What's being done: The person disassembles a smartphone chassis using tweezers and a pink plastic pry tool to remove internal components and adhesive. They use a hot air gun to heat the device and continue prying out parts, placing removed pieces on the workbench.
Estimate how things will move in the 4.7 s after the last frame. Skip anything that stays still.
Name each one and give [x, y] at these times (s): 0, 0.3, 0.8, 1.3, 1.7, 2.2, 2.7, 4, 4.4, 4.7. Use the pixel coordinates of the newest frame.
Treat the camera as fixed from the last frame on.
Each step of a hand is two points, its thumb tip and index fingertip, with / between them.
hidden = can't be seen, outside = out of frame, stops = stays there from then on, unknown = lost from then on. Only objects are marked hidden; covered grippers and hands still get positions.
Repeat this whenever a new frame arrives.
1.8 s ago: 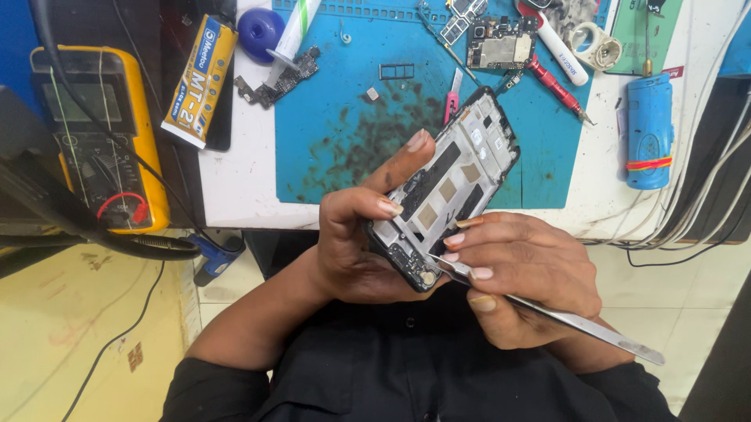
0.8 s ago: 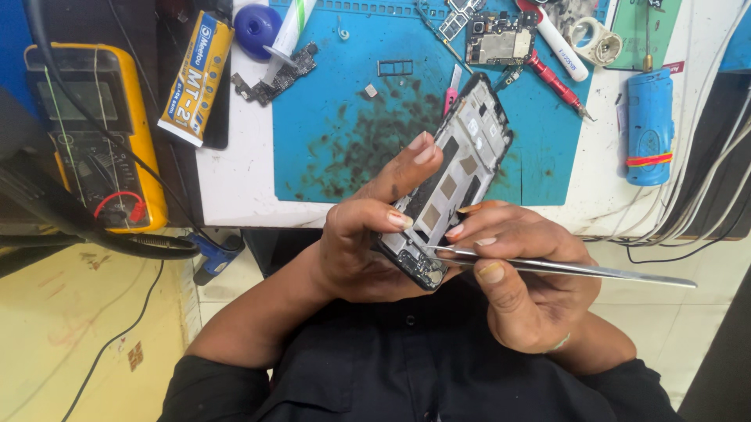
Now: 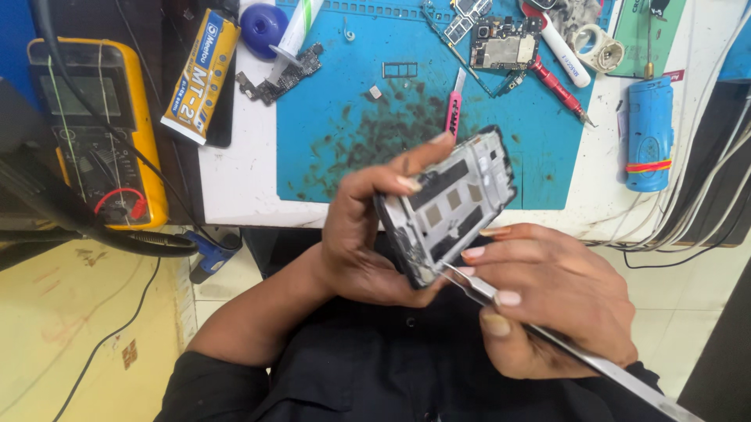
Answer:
smartphone chassis: [447, 205] [442, 285] [441, 294] [443, 297] [441, 300] [445, 299] [446, 293] [450, 302] stops
metal tweezers: [563, 343] [596, 281] [589, 280] [583, 308] [548, 343] [546, 341] [540, 263] [480, 253] [465, 261] [492, 286]
small black circuit board: [411, 251] [407, 246] [417, 250] [422, 252] [420, 252] [420, 265] [427, 224] [425, 230] [430, 231] [435, 232]
small round vibration motor: [425, 274] [397, 265] [402, 271] [408, 273] [406, 278] [409, 282] [411, 234] [421, 239] [420, 238] [421, 244]
left hand: [445, 287]/[411, 185] [406, 296]/[463, 196] [404, 306]/[472, 210] [402, 305]/[472, 220] [408, 315]/[467, 229] [412, 322]/[474, 233] [406, 261]/[474, 204] [415, 265]/[478, 206] [415, 265]/[476, 212] [415, 272]/[484, 213]
right hand: [484, 305]/[513, 286] [501, 277]/[506, 248] [479, 283]/[498, 252] [475, 289]/[490, 274] [463, 295]/[475, 293] [478, 301]/[498, 291] [480, 230]/[487, 230] [458, 254]/[445, 233] [450, 257]/[461, 254] [450, 278]/[462, 268]

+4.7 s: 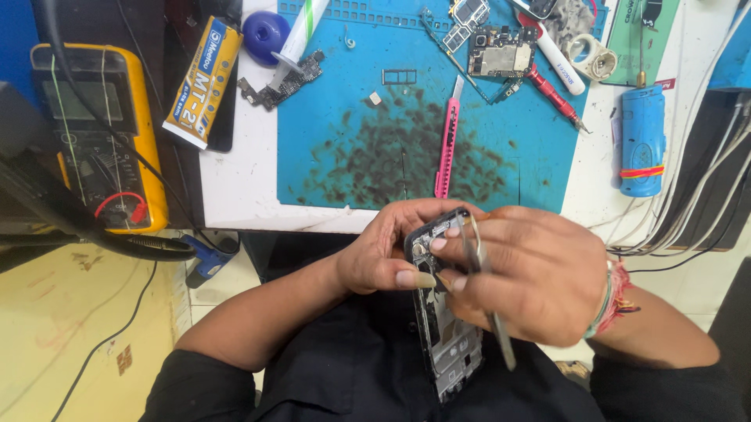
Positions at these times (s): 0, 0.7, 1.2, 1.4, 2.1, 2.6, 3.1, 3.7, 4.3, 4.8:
smartphone chassis: [446, 305] [451, 293] [447, 297] [447, 299] [402, 232] [373, 194] [384, 210] [406, 232] [429, 117] [322, 127]
metal tweezers: [488, 291] [524, 248] [519, 266] [521, 272] [553, 296] [683, 212] [587, 29] [592, 181] [578, 185] [552, 188]
small black circuit board: [432, 238] [443, 240] [440, 260] [441, 266] [470, 319] [590, 178] [509, 9] hidden hidden hidden
small round vibration motor: [419, 250] hidden hidden hidden [362, 168] [342, 132] [356, 149] [378, 167] [397, 166] [415, 165]
left hand: [413, 277]/[481, 219] [424, 278]/[479, 210] [418, 282]/[476, 211] [424, 290]/[476, 222] [350, 187]/[447, 141] [319, 145]/[411, 113] [333, 159]/[424, 129] [352, 148]/[461, 156] [252, 214]/[366, 110] [201, 155]/[365, 82]
right hand: [448, 284]/[459, 273] [471, 262]/[496, 218] [464, 282]/[493, 246] [467, 289]/[495, 254] [496, 319]/[536, 290] [590, 197]/[663, 173] [524, 31]/outside [557, 141]/[561, 107] [522, 163]/[544, 131] [556, 185]/[513, 151]

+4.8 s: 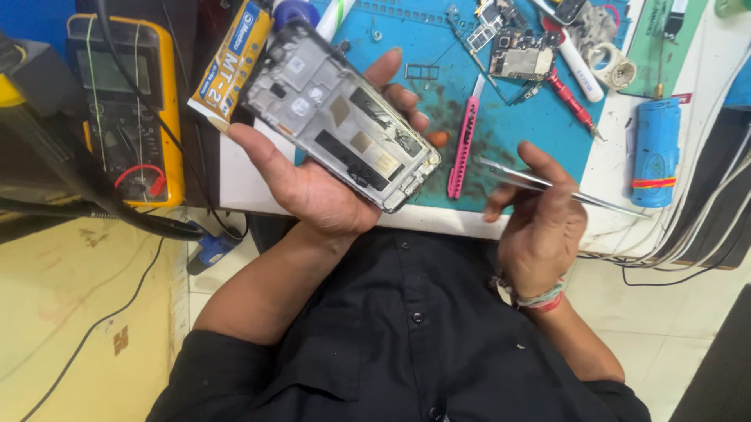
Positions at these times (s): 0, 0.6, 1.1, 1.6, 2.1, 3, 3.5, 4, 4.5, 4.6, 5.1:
smartphone chassis: [343, 117] [348, 126] [346, 130] [340, 131] [344, 137] [340, 149] [359, 143] [381, 144] [382, 151] [379, 152] [364, 157]
metal tweezers: [563, 190] [533, 217] [512, 224] [484, 226] [479, 244] [496, 11] [583, 87] [451, 219] [528, 155] [547, 151] [543, 137]
pink utility knife: [466, 137] [466, 137] [466, 137] [466, 137] [466, 137] [466, 137] [466, 137] [466, 137] [466, 137] [466, 137] [470, 122]
left hand: [222, 138]/[388, 75] [236, 126]/[391, 83] [242, 146]/[392, 97] [255, 131]/[367, 87] [256, 119]/[374, 91] [252, 132]/[378, 105] [265, 123]/[406, 99] [329, 132]/[390, 97] [361, 132]/[378, 105] [360, 134]/[374, 108] [340, 146]/[364, 121]
right hand: [567, 187]/[525, 153] [478, 205]/[486, 187] [456, 197]/[469, 185] [443, 184]/[448, 177] [433, 206]/[452, 191] outside/[454, 4] [549, 68]/[525, 66] [424, 232]/[438, 200] [522, 163]/[534, 149] [534, 157]/[554, 142] [468, 133]/[482, 117]

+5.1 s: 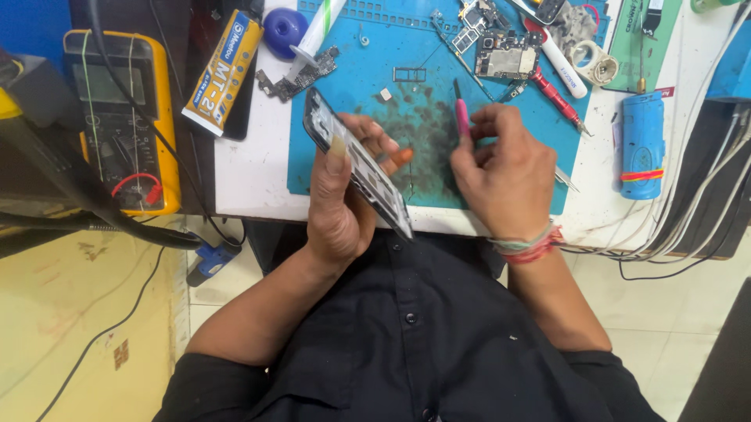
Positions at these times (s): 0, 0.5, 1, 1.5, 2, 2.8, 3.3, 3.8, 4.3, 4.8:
smartphone chassis: [359, 163] [370, 153] [380, 158] [390, 169] [391, 172] [396, 177] [401, 184] [401, 187] [403, 190] [407, 198]
pink utility knife: [464, 127] [553, 192] [530, 198] [494, 228] [496, 225] [499, 227] [507, 219] [514, 245] [514, 241] [509, 225]
left hand: [335, 152]/[359, 127] [340, 134]/[345, 89] [349, 137]/[349, 95] [372, 159]/[366, 112] [377, 160]/[371, 113] [377, 164]/[375, 115] [382, 187]/[393, 120] [379, 202]/[404, 124] [382, 206]/[410, 127] [381, 179]/[412, 130]
right hand: [462, 138]/[475, 122] [517, 177]/[526, 162] [489, 187]/[488, 166] [446, 216]/[442, 186] [448, 214]/[445, 192] [453, 217]/[447, 196] [459, 218]/[446, 207] [454, 236]/[445, 226] [449, 235]/[444, 230] [460, 222]/[446, 212]

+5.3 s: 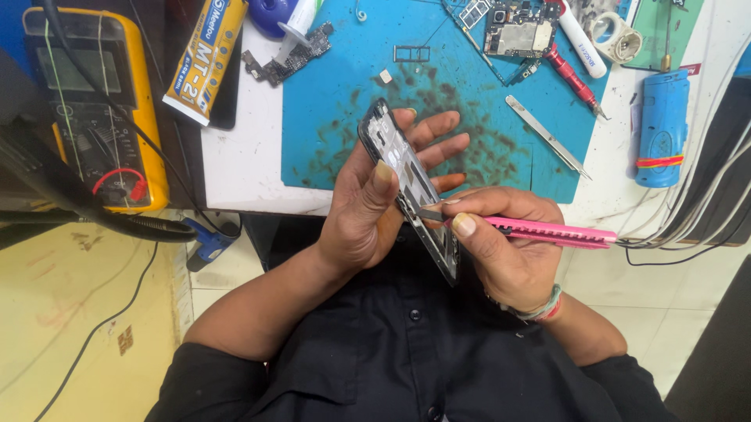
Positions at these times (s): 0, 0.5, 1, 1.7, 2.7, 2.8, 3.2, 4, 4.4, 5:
smartphone chassis: [408, 191] [409, 193] [411, 199] [412, 215] [418, 220] [418, 220] [420, 220] stops
pink utility knife: [520, 229] [519, 225] [518, 214] [529, 280] [514, 315] [513, 315] [512, 315] [517, 302] [519, 290] [507, 297]
left hand: [381, 172]/[410, 119] [383, 178]/[411, 120] [392, 171]/[415, 118] [423, 168]/[418, 141] [427, 164]/[430, 164] [424, 166]/[434, 164] [427, 164]/[434, 164] stops
right hand: [465, 220]/[452, 207] [467, 219]/[453, 207] [468, 215]/[452, 203] [451, 269]/[464, 251] [473, 263]/[449, 245] [473, 262]/[449, 247] [470, 256]/[449, 248] [468, 248]/[451, 242] [461, 248]/[453, 237] [467, 242]/[452, 229]

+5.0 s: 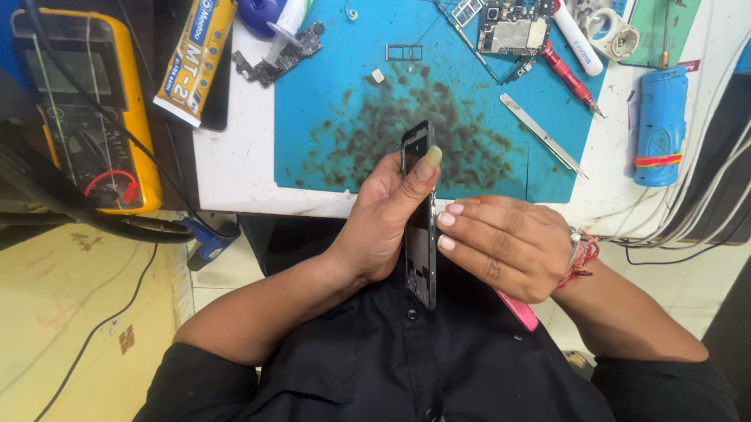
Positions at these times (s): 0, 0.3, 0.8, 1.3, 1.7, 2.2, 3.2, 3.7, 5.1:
smartphone chassis: [420, 216] [418, 217] [420, 219] [422, 221] [423, 223] [421, 215] [382, 173] stops
pink utility knife: [505, 298] [519, 267] [515, 299] [521, 289] [531, 259] [615, 294] [422, 273] [427, 270] [458, 212]
left hand: [426, 159]/[432, 166] [422, 160]/[433, 165] [429, 161]/[438, 166] [430, 158]/[436, 170] [428, 163]/[441, 168] [424, 168]/[430, 149] [366, 233]/[347, 145] [374, 233]/[352, 149] [352, 205]/[350, 141]
right hand: [465, 241]/[448, 229] [456, 242]/[453, 233] [467, 239]/[446, 230] [461, 238]/[455, 235] [459, 235]/[467, 226] [531, 263]/[509, 241] [417, 213]/[429, 201] [422, 216]/[435, 212] [420, 219]/[447, 191]

